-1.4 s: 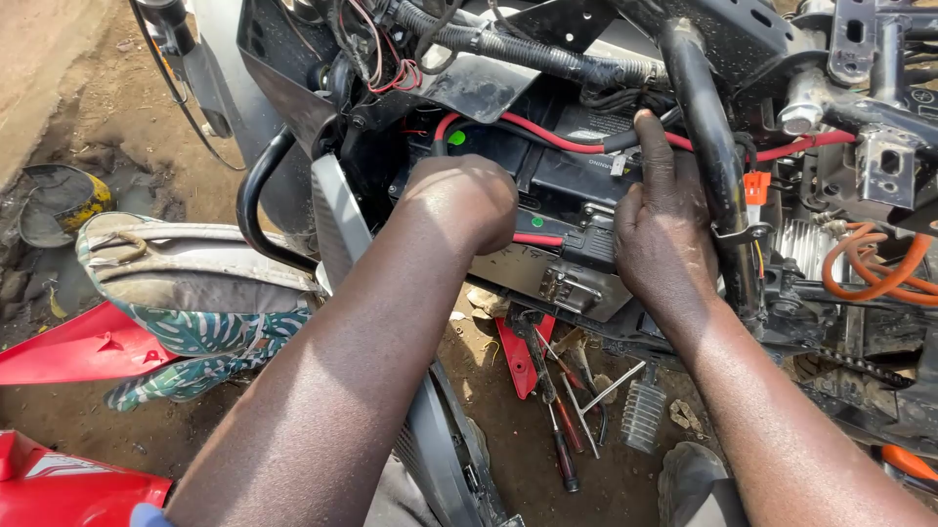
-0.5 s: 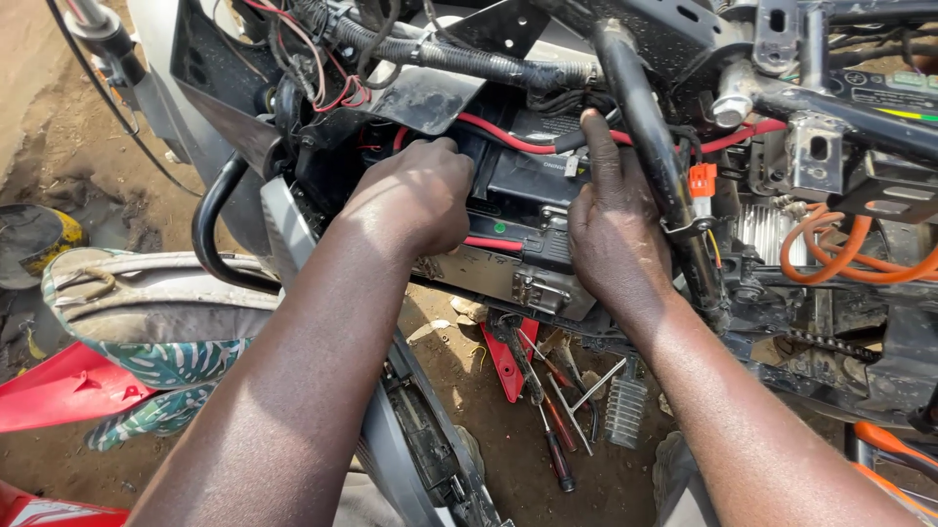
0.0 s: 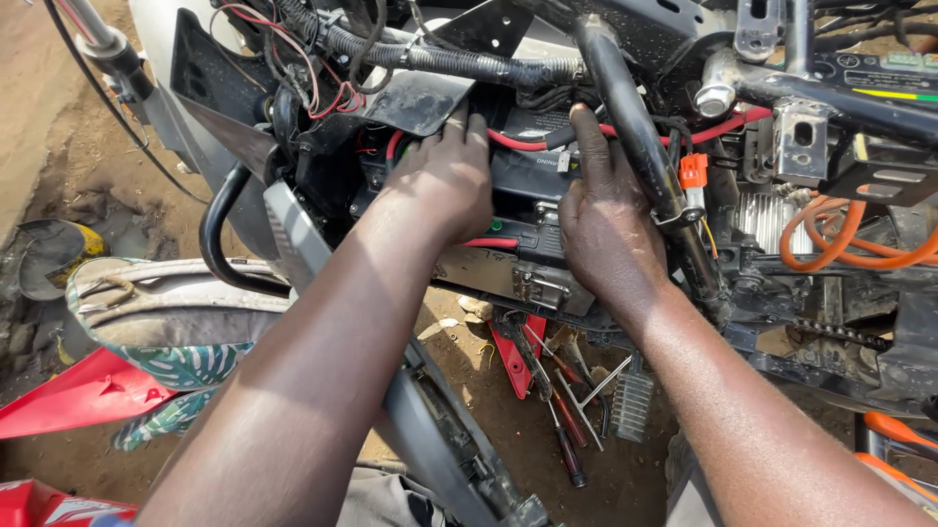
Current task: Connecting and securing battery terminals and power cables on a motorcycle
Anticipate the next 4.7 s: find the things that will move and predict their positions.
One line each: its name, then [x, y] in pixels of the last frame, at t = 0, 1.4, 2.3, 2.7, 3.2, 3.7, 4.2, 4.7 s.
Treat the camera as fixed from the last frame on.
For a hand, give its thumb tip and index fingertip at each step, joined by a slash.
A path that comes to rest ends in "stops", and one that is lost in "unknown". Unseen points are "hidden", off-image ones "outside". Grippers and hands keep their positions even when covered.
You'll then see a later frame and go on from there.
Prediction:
left hand: [466, 186]/[471, 125] [480, 169]/[476, 97] [462, 191]/[482, 107] [464, 192]/[482, 104] [467, 190]/[487, 110] [471, 184]/[487, 107] [469, 191]/[486, 109] [463, 197]/[486, 110]
right hand: [580, 185]/[572, 104] [574, 193]/[583, 114] [579, 191]/[583, 114] [580, 192]/[581, 114] [579, 200]/[589, 121] [567, 229]/[587, 119] [531, 226]/[584, 121] [558, 217]/[587, 118]

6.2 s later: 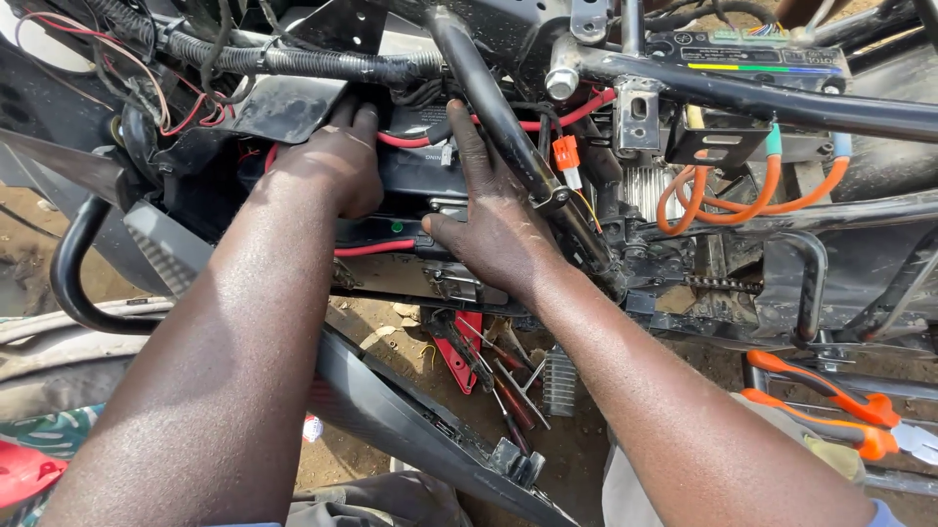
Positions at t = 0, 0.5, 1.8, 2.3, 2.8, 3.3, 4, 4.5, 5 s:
right hand: [428, 222]/[455, 105] [412, 231]/[441, 133] [429, 279]/[436, 165] [435, 280]/[441, 168] [435, 277]/[439, 164] [433, 277]/[438, 167] [436, 272]/[441, 162] [440, 274]/[439, 164] [448, 273]/[443, 174]

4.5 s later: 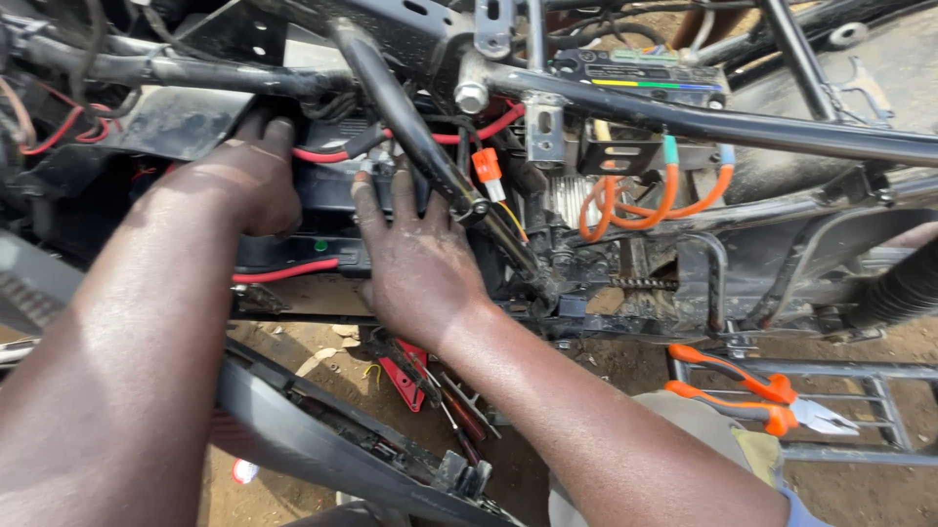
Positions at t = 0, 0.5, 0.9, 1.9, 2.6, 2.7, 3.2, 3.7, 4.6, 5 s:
left hand: [276, 213]/[282, 117] [281, 194]/[283, 133] [274, 186]/[281, 119] [265, 216]/[280, 120] [269, 218]/[281, 136] [278, 217]/[280, 155] [275, 211]/[282, 148] [276, 224]/[281, 148] [278, 229]/[282, 137] [284, 228]/[282, 129]
right hand: [368, 291]/[358, 178] [374, 290]/[362, 188] [374, 289]/[360, 191] [359, 291]/[338, 193] [293, 272]/[345, 170] [308, 240]/[371, 153] [316, 258]/[348, 182] [362, 293]/[347, 186] [370, 301]/[349, 181] [366, 299]/[353, 179]

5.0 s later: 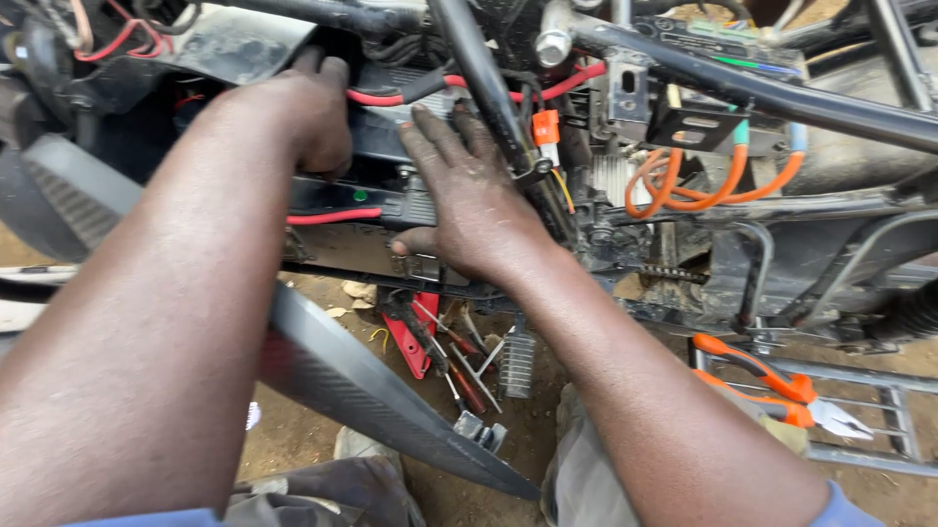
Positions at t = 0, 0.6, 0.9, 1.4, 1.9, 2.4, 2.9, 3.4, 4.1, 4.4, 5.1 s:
left hand: [328, 168]/[333, 66] [332, 175]/[334, 78] [330, 170]/[333, 80] [336, 169]/[334, 83] [336, 157]/[335, 75] [329, 166]/[333, 79] stops
right hand: [400, 253]/[402, 127] [401, 254]/[406, 126] [394, 242]/[411, 128] [371, 211]/[424, 83] [361, 218]/[402, 99] [404, 239]/[405, 191] [404, 248]/[400, 184] stops

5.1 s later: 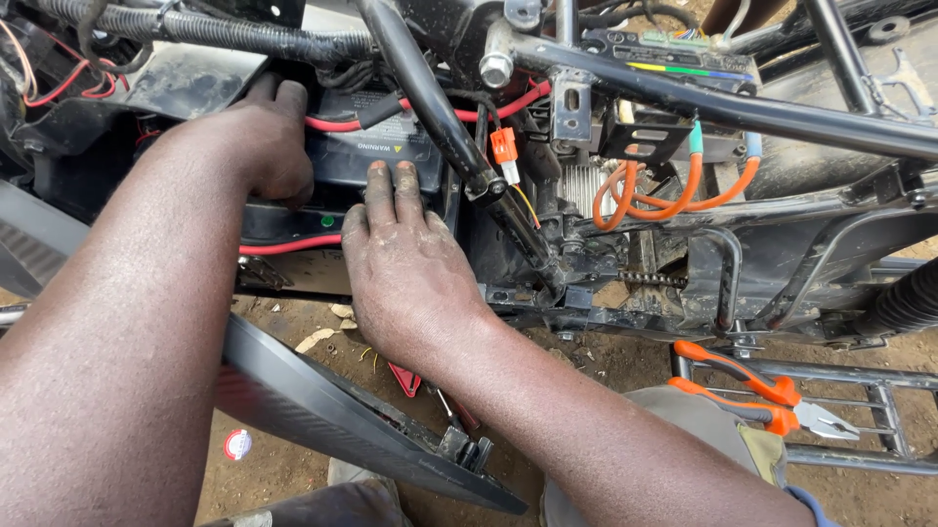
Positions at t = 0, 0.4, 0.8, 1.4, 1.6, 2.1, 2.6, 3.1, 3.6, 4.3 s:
left hand: [294, 204]/[293, 113] [294, 204]/[293, 110] [297, 207]/[294, 105] [284, 198]/[285, 90] [278, 193]/[291, 83] [287, 204]/[293, 119] [289, 203]/[294, 87] [288, 204]/[294, 109] [290, 207]/[295, 102] [283, 206]/[292, 112]
right hand: [374, 266]/[362, 209] [323, 306]/[332, 305] [330, 378]/[345, 375] [325, 362]/[354, 376] [352, 388]/[371, 368] [316, 373]/[361, 362] [276, 342]/[295, 317] [306, 401]/[349, 382] [325, 398]/[363, 378] [332, 393]/[367, 370]

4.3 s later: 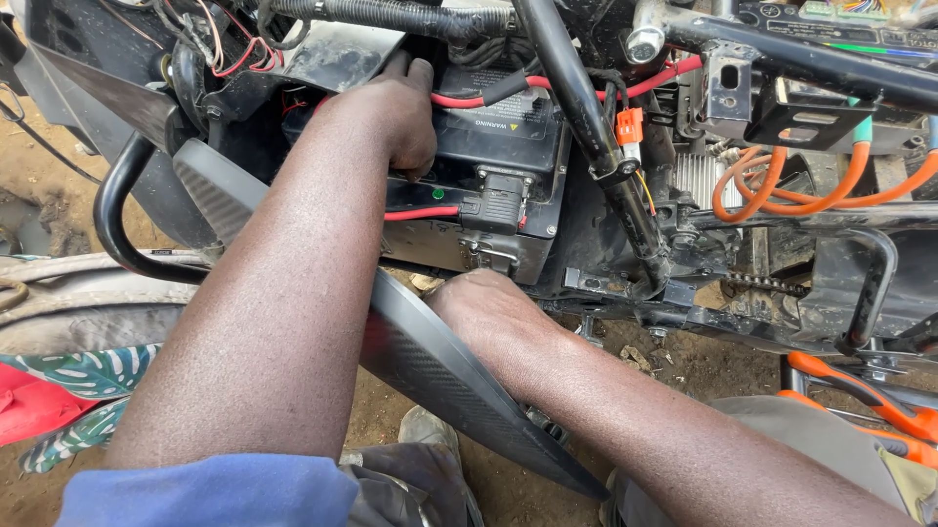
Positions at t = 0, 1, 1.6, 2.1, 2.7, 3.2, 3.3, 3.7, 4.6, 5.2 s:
left hand: [405, 177]/[417, 89] [404, 174]/[415, 96] [413, 178]/[422, 67] [416, 180]/[418, 92] [416, 178]/[420, 95] [413, 177]/[422, 89] [412, 178]/[421, 90] [413, 177]/[419, 94] [421, 182]/[416, 96] [418, 183]/[419, 89]
right hand: [432, 357]/[467, 339] [461, 307]/[465, 313] [430, 290]/[454, 289] [437, 278]/[454, 278] [434, 281]/[453, 281] [430, 284]/[450, 283] stops

